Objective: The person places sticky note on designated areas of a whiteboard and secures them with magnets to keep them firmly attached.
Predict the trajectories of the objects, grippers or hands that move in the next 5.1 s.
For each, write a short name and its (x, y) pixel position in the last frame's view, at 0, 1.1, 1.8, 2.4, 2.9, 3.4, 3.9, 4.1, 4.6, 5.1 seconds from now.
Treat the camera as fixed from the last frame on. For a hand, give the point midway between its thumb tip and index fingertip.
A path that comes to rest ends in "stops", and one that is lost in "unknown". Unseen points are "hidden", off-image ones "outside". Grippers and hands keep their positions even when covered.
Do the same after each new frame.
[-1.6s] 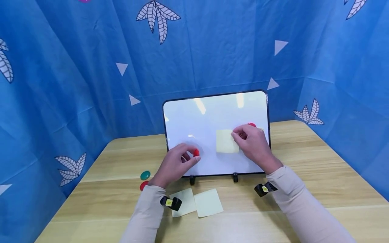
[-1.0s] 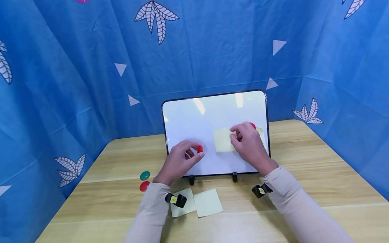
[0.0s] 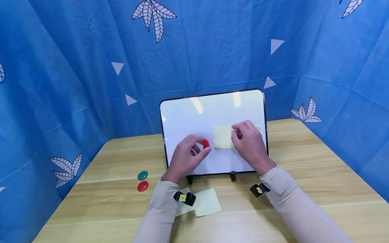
red round magnet: (206, 144) (216, 136) (222, 130) (226, 127) stops
left hand: (207, 146) (216, 137) (223, 132) (226, 128) (228, 127) (228, 127) (229, 127) (228, 127) (219, 134) (205, 149)
right hand: (230, 130) (230, 130) (230, 130) (230, 130) (231, 130) (231, 129) (232, 129) (232, 129) (233, 128) (223, 137)

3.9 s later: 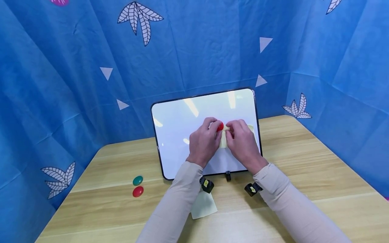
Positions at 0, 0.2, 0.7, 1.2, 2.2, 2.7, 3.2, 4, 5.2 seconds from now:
left hand: (220, 128) (220, 129) (211, 136) (197, 151) (187, 163) (183, 164) (179, 167) (163, 166) (139, 172)
right hand: (224, 130) (223, 130) (224, 129) (215, 138) (200, 162) (199, 172) (198, 180) (198, 188) (199, 190)

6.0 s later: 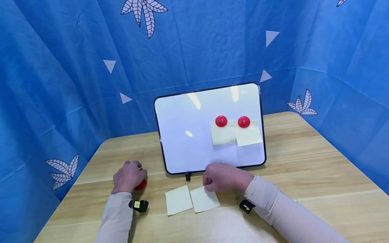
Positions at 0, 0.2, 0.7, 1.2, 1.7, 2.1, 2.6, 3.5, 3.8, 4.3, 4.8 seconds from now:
green round magnet: hidden hidden (142, 170) (142, 171) (143, 167) (144, 164) (146, 160) (155, 152) (157, 152) (160, 152) (158, 149)
yellow sticky note: (205, 198) (205, 198) (205, 197) (206, 196) (205, 194) (203, 192) (205, 189) (203, 183) (203, 181) (202, 178) (201, 173)
left hand: (139, 170) (139, 171) (139, 173) (139, 173) (141, 168) (142, 164) (145, 159) (155, 152) (157, 151) (160, 151) (158, 148)
right hand: (206, 190) (207, 190) (206, 191) (206, 190) (205, 187) (203, 184) (202, 181) (200, 178) (200, 175) (200, 172) (200, 168)

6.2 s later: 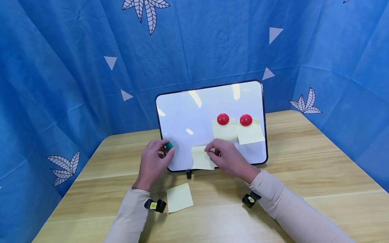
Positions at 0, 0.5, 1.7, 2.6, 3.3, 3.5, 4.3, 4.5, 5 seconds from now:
green round magnet: (169, 146) (177, 147) (189, 145) (198, 139) (197, 138) (197, 138) (197, 139) (199, 140) (201, 140)
yellow sticky note: (203, 157) (205, 155) (205, 155) (205, 155) (206, 151) stops
left hand: (169, 146) (177, 148) (190, 148) (198, 140) (198, 140) (198, 140) (198, 140) (199, 141) (201, 141)
right hand: (205, 154) (206, 151) (209, 148) (207, 148) (209, 145) (210, 144) (208, 143) (210, 140) (212, 141)

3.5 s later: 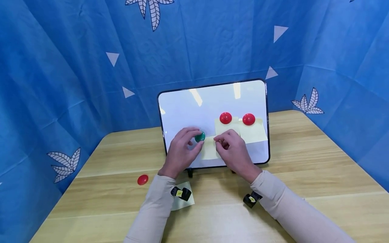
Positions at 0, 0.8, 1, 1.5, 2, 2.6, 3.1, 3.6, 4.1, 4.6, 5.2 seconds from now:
left hand: (201, 138) (200, 139) (202, 140) (204, 140) (205, 141) (205, 142) (205, 141) (204, 141) (202, 140) (196, 143) (188, 149)
right hand: (212, 142) (211, 142) (212, 139) (214, 140) (214, 140) (212, 142) (214, 142) (214, 142) (214, 144) (208, 150) (199, 167)

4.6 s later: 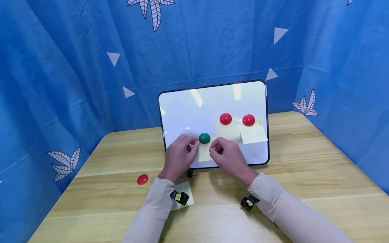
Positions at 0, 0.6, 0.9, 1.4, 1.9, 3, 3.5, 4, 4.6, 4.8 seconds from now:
yellow sticky note: (183, 194) (183, 194) (183, 194) (183, 194) (183, 194) (183, 194) (180, 196) (178, 196) (175, 197) (174, 197)
left hand: (196, 143) (188, 149) (184, 151) (176, 154) (164, 158) (144, 165) (145, 171) (145, 174) (144, 176) (144, 177)
right hand: (208, 150) (199, 167) (196, 174) (194, 183) (191, 189) (190, 197) (186, 194) (182, 193) stops

